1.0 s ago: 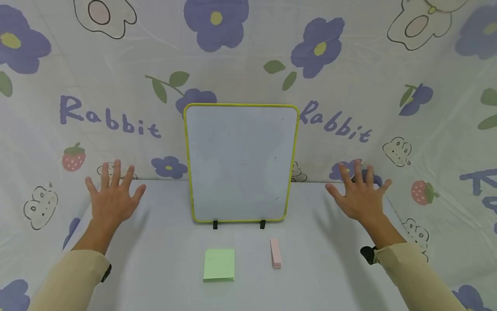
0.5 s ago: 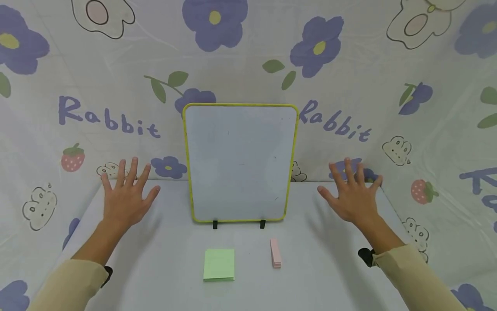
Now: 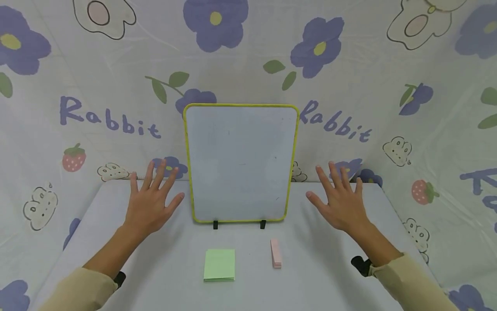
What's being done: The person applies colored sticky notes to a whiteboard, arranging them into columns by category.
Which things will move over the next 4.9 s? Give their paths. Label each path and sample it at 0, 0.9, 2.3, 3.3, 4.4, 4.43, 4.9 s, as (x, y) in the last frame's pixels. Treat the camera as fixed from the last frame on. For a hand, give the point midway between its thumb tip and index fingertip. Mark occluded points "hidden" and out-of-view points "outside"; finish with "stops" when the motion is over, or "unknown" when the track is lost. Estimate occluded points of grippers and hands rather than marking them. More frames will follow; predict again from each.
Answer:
left hand: (191, 180) (239, 211) (271, 261) (274, 261) (277, 258) stops
right hand: (311, 178) (289, 202) (282, 241) (279, 244) (277, 239) (277, 238) (278, 234)

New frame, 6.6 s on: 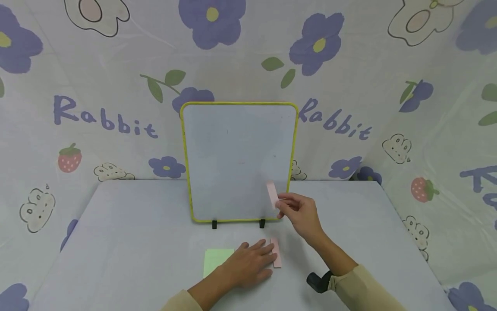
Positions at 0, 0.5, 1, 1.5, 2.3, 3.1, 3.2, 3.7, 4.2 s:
narrow pink sticky note: (273, 195) (278, 165) (275, 149) (273, 146) stops
left hand: (277, 254) (277, 255) (277, 254) (277, 253) (269, 216) (270, 149) stops
right hand: (278, 196) (282, 171) (278, 157) (277, 154) (276, 153) (275, 151) (275, 151) (281, 151) (280, 146)

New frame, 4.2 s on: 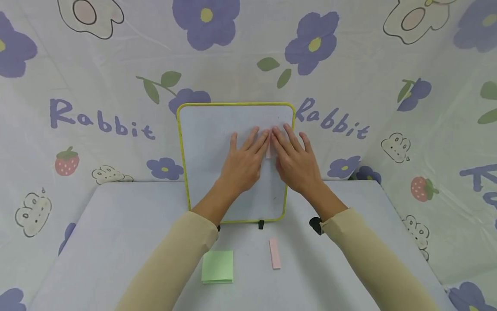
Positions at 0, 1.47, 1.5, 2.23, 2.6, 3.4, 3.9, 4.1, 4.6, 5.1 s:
left hand: (267, 149) (268, 155) (268, 155) (264, 161) (259, 184) (267, 232) (269, 242) stops
right hand: (277, 146) (276, 154) (276, 154) (278, 162) (281, 185) (279, 231) (282, 241) (281, 243) (280, 242) (277, 241)

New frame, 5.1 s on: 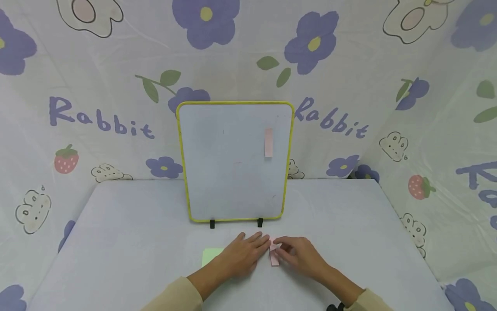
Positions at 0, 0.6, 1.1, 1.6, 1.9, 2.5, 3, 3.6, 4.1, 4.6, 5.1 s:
narrow pink sticky note: (274, 247) (273, 246) (273, 244) (272, 245) (272, 241) (270, 206) (266, 187) (266, 182) stops
left hand: (269, 241) (268, 242) (269, 247) (268, 249) (269, 248) (271, 248) (270, 248) (271, 249) (272, 248) (264, 214) (264, 185)
right hand: (276, 239) (275, 240) (275, 237) (274, 236) (276, 232) (275, 205) (271, 189) (270, 185) stops

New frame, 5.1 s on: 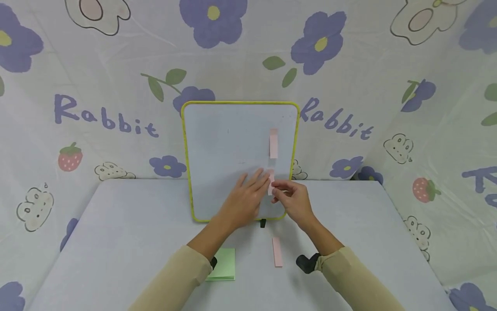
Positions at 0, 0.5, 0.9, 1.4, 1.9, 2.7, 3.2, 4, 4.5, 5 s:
left hand: (267, 186) (268, 182) (267, 183) (267, 183) (268, 185) (268, 187) (264, 191) (233, 223) (221, 243) (216, 246)
right hand: (274, 185) (277, 182) (278, 181) (277, 180) (276, 183) (276, 186) (275, 189) (252, 222) (243, 247) (240, 253)

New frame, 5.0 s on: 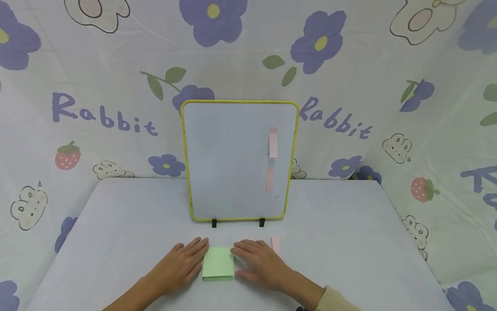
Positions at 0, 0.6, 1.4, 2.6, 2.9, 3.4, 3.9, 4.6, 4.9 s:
square green sticky note: (218, 262) (218, 262) (218, 261) (217, 253) (217, 253) (216, 252) (216, 247) (227, 222) (229, 205)
left hand: (215, 245) (214, 249) (214, 249) (206, 255) (209, 256) stops
right hand: (239, 252) (238, 253) (236, 253) (234, 239) (234, 239) (233, 240) (234, 233) (244, 217) (248, 203)

